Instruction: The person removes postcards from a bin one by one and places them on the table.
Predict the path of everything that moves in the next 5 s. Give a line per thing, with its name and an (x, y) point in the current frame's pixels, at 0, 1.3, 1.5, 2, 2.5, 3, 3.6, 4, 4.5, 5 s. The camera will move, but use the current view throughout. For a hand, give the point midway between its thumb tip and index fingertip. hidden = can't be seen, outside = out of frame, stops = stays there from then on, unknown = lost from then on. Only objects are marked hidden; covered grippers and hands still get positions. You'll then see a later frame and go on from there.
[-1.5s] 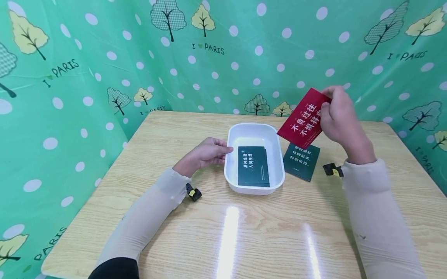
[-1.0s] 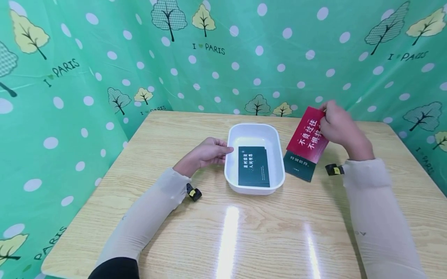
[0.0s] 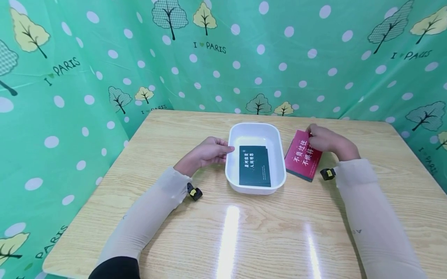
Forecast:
right hand: (306, 138) (303, 147) (302, 147) (299, 138) (282, 129) (261, 137) (252, 150) (251, 159) (250, 162) (251, 163)

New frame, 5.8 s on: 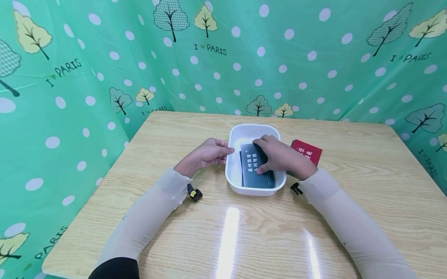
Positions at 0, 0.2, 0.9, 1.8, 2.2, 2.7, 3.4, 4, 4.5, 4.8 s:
dark green postcard reading 星河很慢 人间理想: (258, 165) (258, 163) (261, 157) (284, 125) (301, 116) (319, 119) (307, 146) (304, 157) (302, 159) (303, 161)
right hand: (252, 158) (254, 155) (261, 138) (295, 108) (317, 97) (335, 98) (315, 126) (305, 141) (302, 147) (302, 148)

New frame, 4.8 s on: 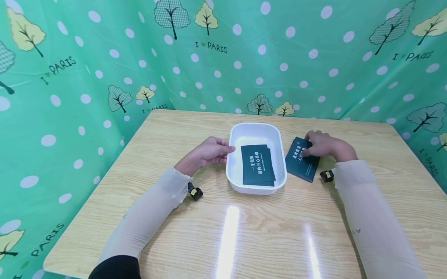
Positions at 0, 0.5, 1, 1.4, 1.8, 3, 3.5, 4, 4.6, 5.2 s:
right hand: (302, 147) (302, 148) (297, 132) (280, 128) (265, 137) (250, 157) (251, 159) (251, 160) (250, 160) (250, 153)

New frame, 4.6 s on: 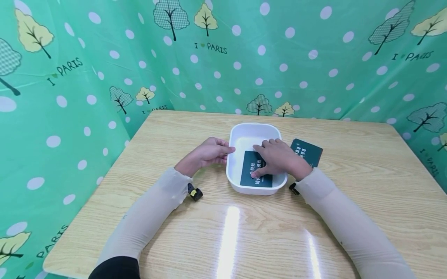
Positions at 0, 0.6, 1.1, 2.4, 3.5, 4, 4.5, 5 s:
dark green postcard reading 一生很短: (256, 169) (256, 164) (257, 160) (296, 117) (311, 138) (303, 153) (304, 157) (303, 158)
right hand: (250, 161) (250, 153) (255, 139) (313, 98) (321, 113) (307, 131) (306, 139) (305, 143)

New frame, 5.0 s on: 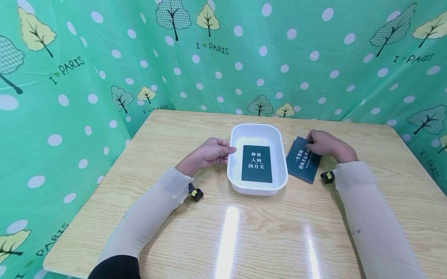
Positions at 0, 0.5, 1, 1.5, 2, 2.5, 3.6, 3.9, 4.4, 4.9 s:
right hand: (306, 143) (305, 145) (304, 145) (298, 132) (274, 131) (257, 144) (252, 164) (251, 165) (252, 167) (254, 167)

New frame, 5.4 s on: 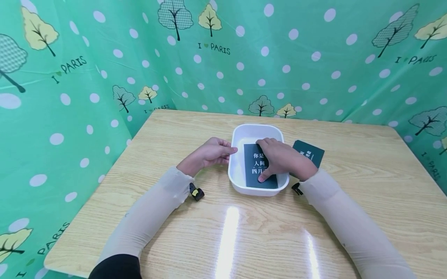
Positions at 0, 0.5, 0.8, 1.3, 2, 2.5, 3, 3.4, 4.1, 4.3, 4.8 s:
dark green postcard reading 你是人间四月天: (261, 166) (262, 162) (264, 158) (267, 145) (293, 118) (311, 115) (314, 129) (307, 149) (306, 157) stops
right hand: (255, 161) (257, 153) (260, 144) (270, 130) (308, 101) (327, 97) (327, 109) (313, 127) (307, 145) (306, 147) (303, 149)

